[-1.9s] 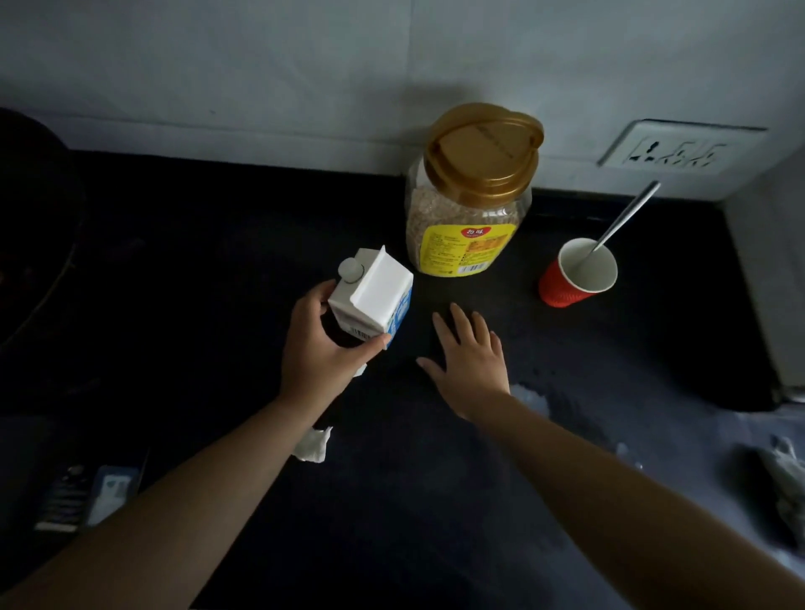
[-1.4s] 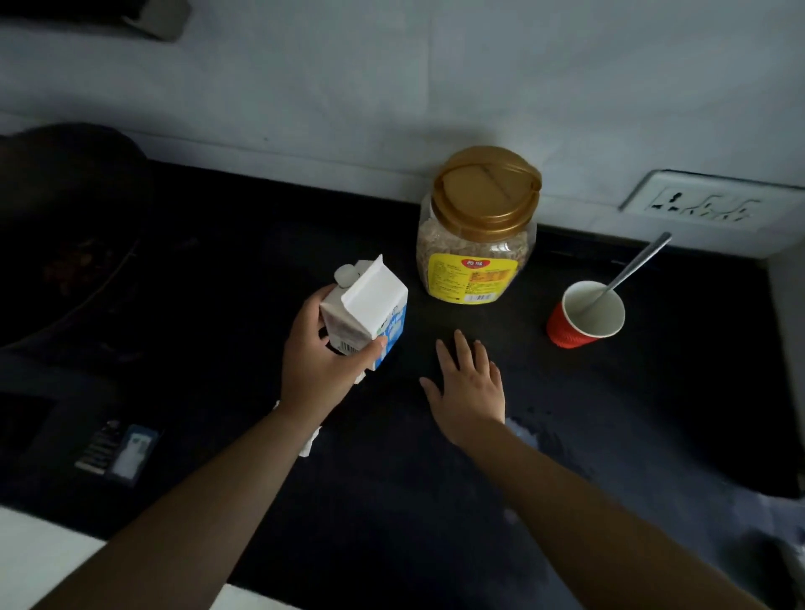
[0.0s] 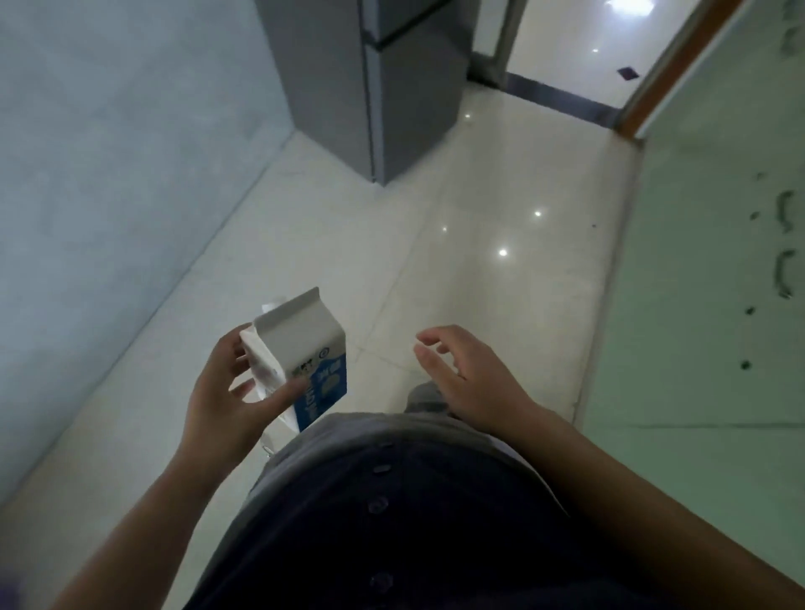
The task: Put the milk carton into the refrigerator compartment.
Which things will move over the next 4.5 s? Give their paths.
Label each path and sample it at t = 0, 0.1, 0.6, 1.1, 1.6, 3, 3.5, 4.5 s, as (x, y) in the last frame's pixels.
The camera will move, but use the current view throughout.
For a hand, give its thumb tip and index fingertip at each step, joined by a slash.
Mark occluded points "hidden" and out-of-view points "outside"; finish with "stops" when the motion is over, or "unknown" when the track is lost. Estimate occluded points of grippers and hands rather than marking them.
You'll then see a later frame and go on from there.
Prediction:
white and blue milk carton: (297, 360) (239, 356) (161, 141) outside outside outside outside outside
grey upper refrigerator door: (402, 15) (402, 15) (402, 15) (402, 15) (402, 15) outside outside outside
left hand: (314, 390)/(271, 331) (254, 383)/(208, 338) (171, 154)/(136, 141) outside outside outside outside outside
right hand: (418, 346)/(414, 336) (375, 324)/(374, 316) (265, 127)/(272, 139) outside outside outside outside outside

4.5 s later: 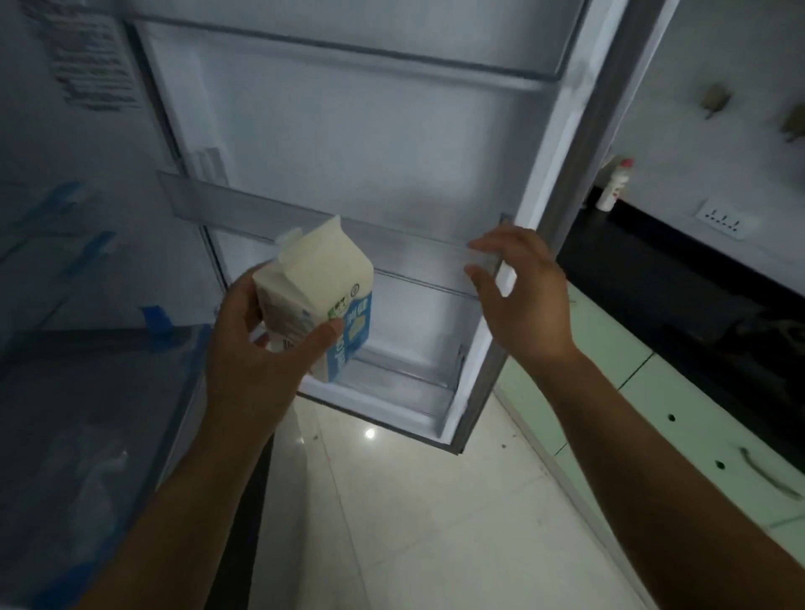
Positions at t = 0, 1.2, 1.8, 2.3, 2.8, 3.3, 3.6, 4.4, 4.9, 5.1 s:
white and blue milk carton: (317, 299) (360, 234) outside outside outside outside outside stops
grey upper refrigerator door: (396, 201) (436, 116) (436, 116) (436, 116) (436, 116) (436, 116) (436, 116) (436, 116) (404, 114) (395, 123)
left hand: (332, 330)/(287, 271) (379, 247)/(326, 224) outside outside outside outside outside (331, 174)/(310, 170) (281, 184)/(264, 193) (290, 210)/(270, 192)
right hand: (473, 265)/(473, 247) (430, 188)/(423, 170) (57, 246)/(40, 225) outside outside outside (72, 136)/(59, 115) (405, 164)/(404, 162) (401, 212)/(392, 193) (424, 237)/(417, 219)

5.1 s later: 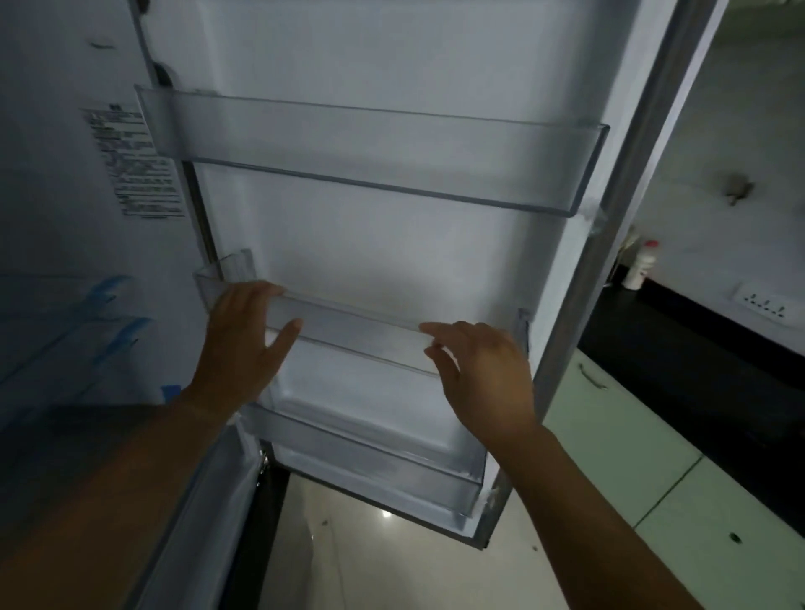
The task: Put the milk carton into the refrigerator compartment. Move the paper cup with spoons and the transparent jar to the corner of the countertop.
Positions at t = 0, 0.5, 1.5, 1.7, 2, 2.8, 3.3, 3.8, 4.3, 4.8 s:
grey upper refrigerator door: (402, 245) (416, 267) (452, 482) (221, 547) hidden hidden hidden hidden hidden hidden
left hand: (299, 318)/(284, 296) (408, 386)/(394, 344) outside unknown
right hand: (432, 349)/(425, 330) (539, 369)/(550, 336) (445, 577)/(519, 472) outside/(331, 555) outside unknown

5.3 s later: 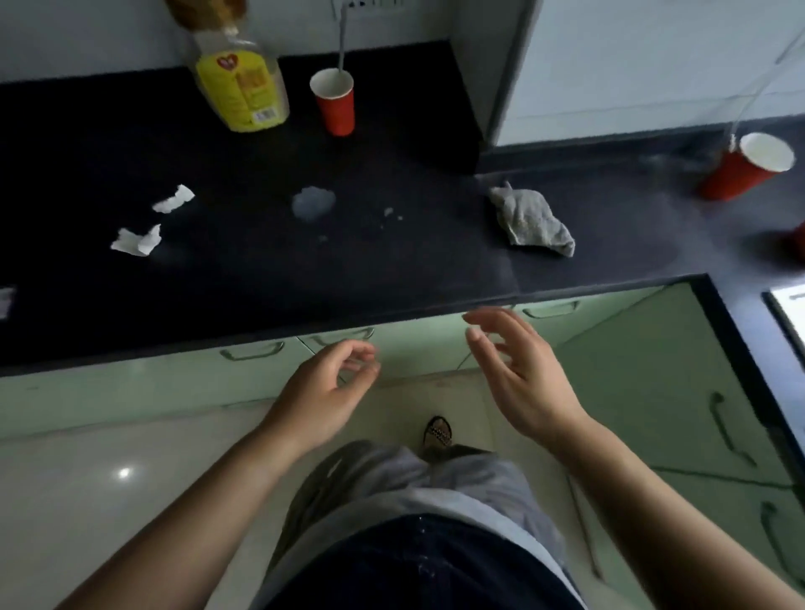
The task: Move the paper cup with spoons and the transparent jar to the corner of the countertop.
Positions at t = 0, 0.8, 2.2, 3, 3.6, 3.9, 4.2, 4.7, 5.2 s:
transparent jar with gold lid and yellow label: (235, 69) (235, 69) (235, 69) (221, 103) (269, 300) (327, 470) (314, 609) outside outside
red paper cup: (335, 102) (335, 102) (324, 92) (309, 63) (406, 267) (435, 409) (394, 520) outside outside
metal spoon: (342, 44) (342, 44) (339, 43) outside (420, 190) (426, 342) (364, 456) outside outside
left hand: (376, 361)/(381, 351) (245, 152)/(240, 146) outside outside (222, 202)/(214, 239) (298, 448)/(288, 477) outside outside outside
right hand: (473, 328)/(461, 319) (294, 117)/(322, 84) (300, 95)/(327, 58) (282, 71)/(308, 14) (390, 280)/(406, 226) (422, 438)/(420, 376) (388, 572)/(367, 482) outside outside

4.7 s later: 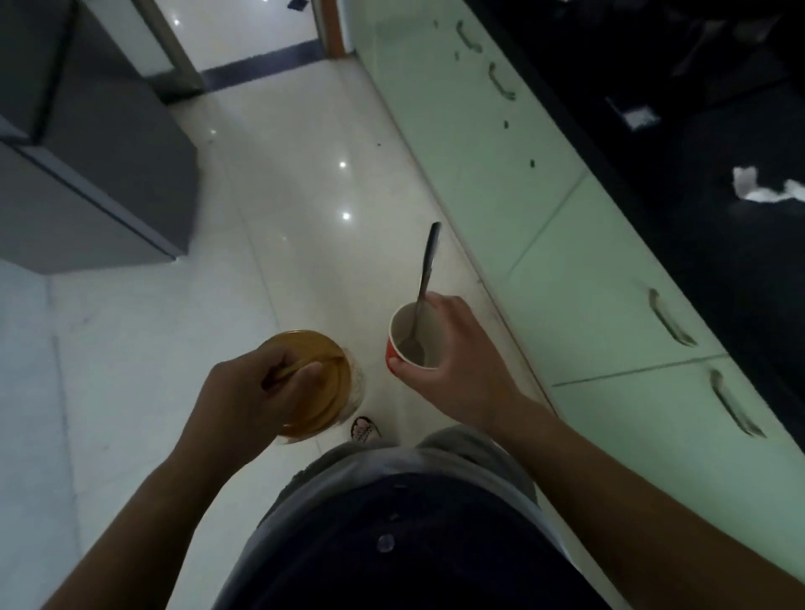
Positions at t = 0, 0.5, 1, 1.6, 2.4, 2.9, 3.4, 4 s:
transparent jar with gold lid and yellow label: (314, 384) (249, 251) (262, 30) outside outside outside outside outside
red paper cup: (413, 340) (335, 186) outside outside outside outside outside outside
metal spoon: (425, 277) (331, 115) outside outside outside outside outside outside
left hand: (318, 374)/(299, 392) (229, 191)/(225, 205) outside outside outside outside outside outside
right hand: (387, 361)/(411, 304) (322, 211)/(337, 165) (319, 5)/outside outside outside outside outside outside

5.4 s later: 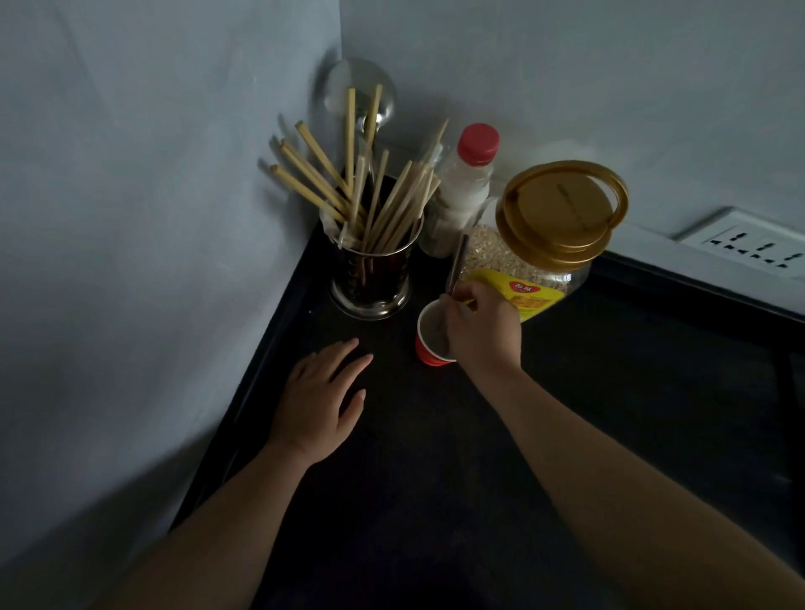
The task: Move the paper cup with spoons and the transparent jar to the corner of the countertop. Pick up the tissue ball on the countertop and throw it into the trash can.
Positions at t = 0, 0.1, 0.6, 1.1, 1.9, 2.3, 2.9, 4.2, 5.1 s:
metal spoon: (455, 268) (456, 268) (471, 238) (408, 194) hidden hidden hidden hidden hidden
left hand: (360, 391)/(365, 358) (361, 390)/(365, 358) (362, 392)/(364, 359) (361, 392)/(366, 359) (361, 392)/(363, 360) (408, 416)/(390, 376) outside outside outside
right hand: (444, 292)/(445, 297) (444, 295)/(446, 298) (467, 246)/(469, 237) (402, 206)/(404, 203) (427, 267)/(443, 249) (536, 425)/(537, 401) outside unknown

